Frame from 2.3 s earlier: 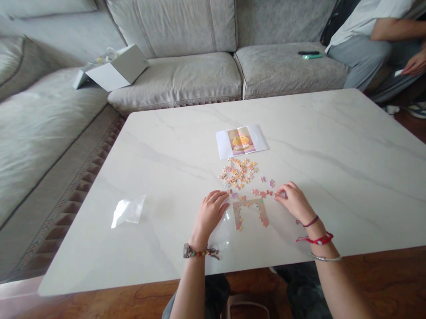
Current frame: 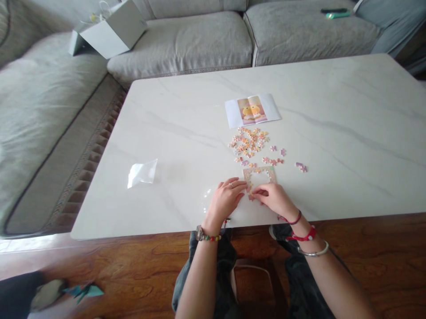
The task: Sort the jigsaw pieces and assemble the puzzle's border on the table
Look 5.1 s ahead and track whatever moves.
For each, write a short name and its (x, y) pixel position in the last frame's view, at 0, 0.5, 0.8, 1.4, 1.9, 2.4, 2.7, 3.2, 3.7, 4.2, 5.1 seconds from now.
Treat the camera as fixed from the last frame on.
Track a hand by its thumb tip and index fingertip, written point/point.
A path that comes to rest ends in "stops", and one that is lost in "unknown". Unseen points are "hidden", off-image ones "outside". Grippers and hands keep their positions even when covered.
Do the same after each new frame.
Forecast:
pink jigsaw piece: (252, 197) (250, 197) (249, 197) (249, 198) (253, 200) (257, 202) (290, 170) hidden hidden hidden (293, 172)
dark pink jigsaw piece: (280, 160) (280, 160) (280, 160) (280, 160) (280, 160) (280, 160) (280, 160) (277, 161) (280, 162) (264, 181) (251, 195)
left hand: (243, 195)/(249, 188) (241, 194)/(248, 188) (242, 192)/(248, 185) (241, 188)/(248, 182) (244, 187)/(250, 180) (237, 176)/(243, 170) (240, 166)/(243, 161) (239, 167)/(243, 163) (232, 169)/(237, 165) (228, 173)/(233, 168) (230, 176)/(234, 172)
right hand: (253, 195)/(251, 197) (251, 197)/(251, 197) (249, 197)/(248, 198) (251, 200)/(252, 199) (256, 201)/(259, 201) (258, 203)/(257, 203) (290, 169)/(289, 173) (281, 164)/(277, 162) (282, 165)/(279, 159) (265, 178)/(265, 176) (252, 197)/(252, 197)

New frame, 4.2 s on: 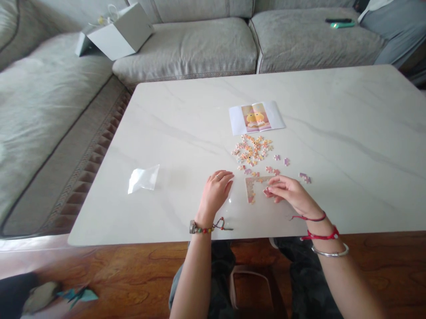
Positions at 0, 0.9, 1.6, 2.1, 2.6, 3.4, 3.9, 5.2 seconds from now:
dark pink jigsaw piece: (268, 192) (254, 205) (250, 207) (252, 208) (253, 205) (252, 205) (251, 204) (276, 171)
left hand: (231, 182)/(236, 177) (233, 185)/(237, 181) (242, 194)/(247, 187) (250, 198)/(254, 191) (250, 198)/(256, 189) (251, 198)/(256, 192) (249, 196)/(255, 191) (238, 193)/(244, 185)
right hand: (269, 189)/(269, 186) (255, 207)/(255, 208) (254, 207)/(253, 209) (256, 209)/(257, 209) (257, 207)/(256, 208) (257, 207)/(256, 207) (255, 206)/(254, 205) (277, 174)/(277, 173)

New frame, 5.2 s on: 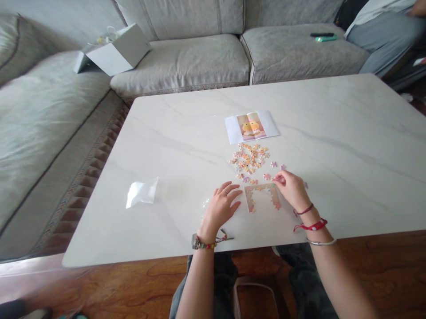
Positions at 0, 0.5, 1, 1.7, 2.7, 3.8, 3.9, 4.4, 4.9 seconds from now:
dark pink jigsaw piece: (274, 178) (277, 195) (279, 200) hidden (286, 181) stops
peach jigsaw piece: (254, 182) (254, 182) (254, 182) (254, 182) (255, 207) (254, 213) stops
left hand: (238, 202)/(243, 193) (237, 197)/(241, 190) (237, 193)/(241, 187) (234, 183)/(238, 177) (229, 194)/(233, 188) (251, 212)/(253, 202) stops
right hand: (276, 180)/(275, 179) (278, 196)/(277, 196) (283, 199)/(280, 199) (270, 178)/(266, 176) (258, 209)/(255, 207) (258, 214)/(256, 216) stops

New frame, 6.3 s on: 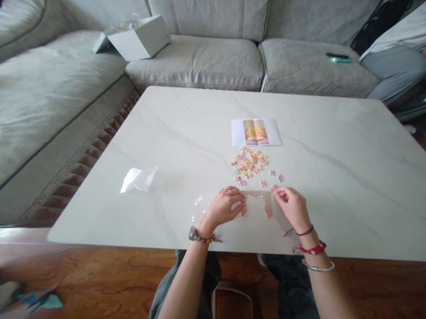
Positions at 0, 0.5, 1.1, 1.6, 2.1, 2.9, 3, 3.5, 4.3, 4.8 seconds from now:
peach jigsaw piece: (274, 187) (284, 181) stops
pink and yellow jigsaw piece: (237, 179) (237, 179) (236, 178) (249, 189) (248, 212) (247, 218) stops
left hand: (243, 205)/(247, 206) (229, 181)/(231, 178) (233, 180)/(235, 179) (246, 190)/(248, 192) (240, 198)/(241, 197) (242, 216)/(245, 214) (242, 217)/(245, 212) (243, 216)/(245, 212) stops
right hand: (276, 193)/(277, 195) (286, 185)/(286, 185) (277, 186)/(273, 186) (253, 192)/(249, 188) (250, 207)/(250, 207) (249, 219)/(248, 223) stops

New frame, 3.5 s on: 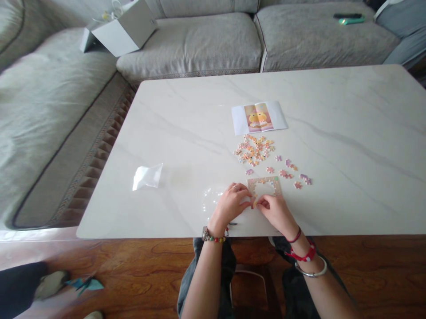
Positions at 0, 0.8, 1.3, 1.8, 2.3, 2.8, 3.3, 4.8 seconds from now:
pink and yellow jigsaw piece: (256, 204) (257, 204) (256, 204) (290, 170) (298, 165) stops
orange-pink jigsaw piece: hidden hidden hidden (253, 162) (256, 163) (260, 166) (259, 201) (256, 202)
left hand: (251, 203)/(253, 199) (252, 201)/(254, 199) (251, 200)/(253, 198) (235, 172)/(237, 171) (253, 167)/(255, 166) (255, 168)/(257, 168) (244, 195)/(247, 191) (252, 201)/(254, 198)
right hand: (259, 205)/(257, 208) (259, 207)/(258, 207) (260, 205)/(259, 208) (290, 171)/(291, 176) (301, 166)/(302, 173) (265, 169)/(260, 166) (260, 205)/(259, 205) (269, 195)/(266, 188)

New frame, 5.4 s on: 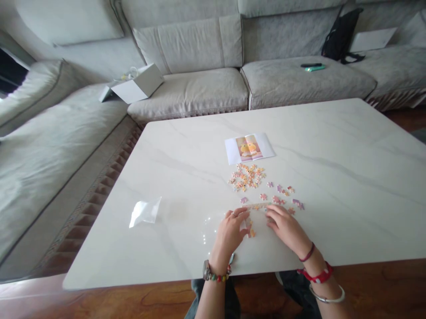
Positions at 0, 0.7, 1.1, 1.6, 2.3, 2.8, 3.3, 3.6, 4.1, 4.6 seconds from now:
pink jigsaw piece: (292, 211) (292, 211) (292, 211) (292, 208) (267, 229) (256, 241) stops
left hand: (247, 230)/(252, 216) (227, 191)/(229, 186) (234, 197)/(235, 193) (225, 196)/(223, 200) (235, 208)/(235, 207) (233, 219)/(235, 218) (235, 221)/(237, 220) (243, 227)/(248, 220) (249, 234)/(253, 223) (250, 237)/(253, 224)
right hand: (271, 222)/(265, 220) (310, 195)/(309, 197) (306, 202)/(304, 200) (294, 210)/(293, 207) (269, 227)/(265, 227) (257, 242)/(256, 242) (256, 242)/(255, 241) stops

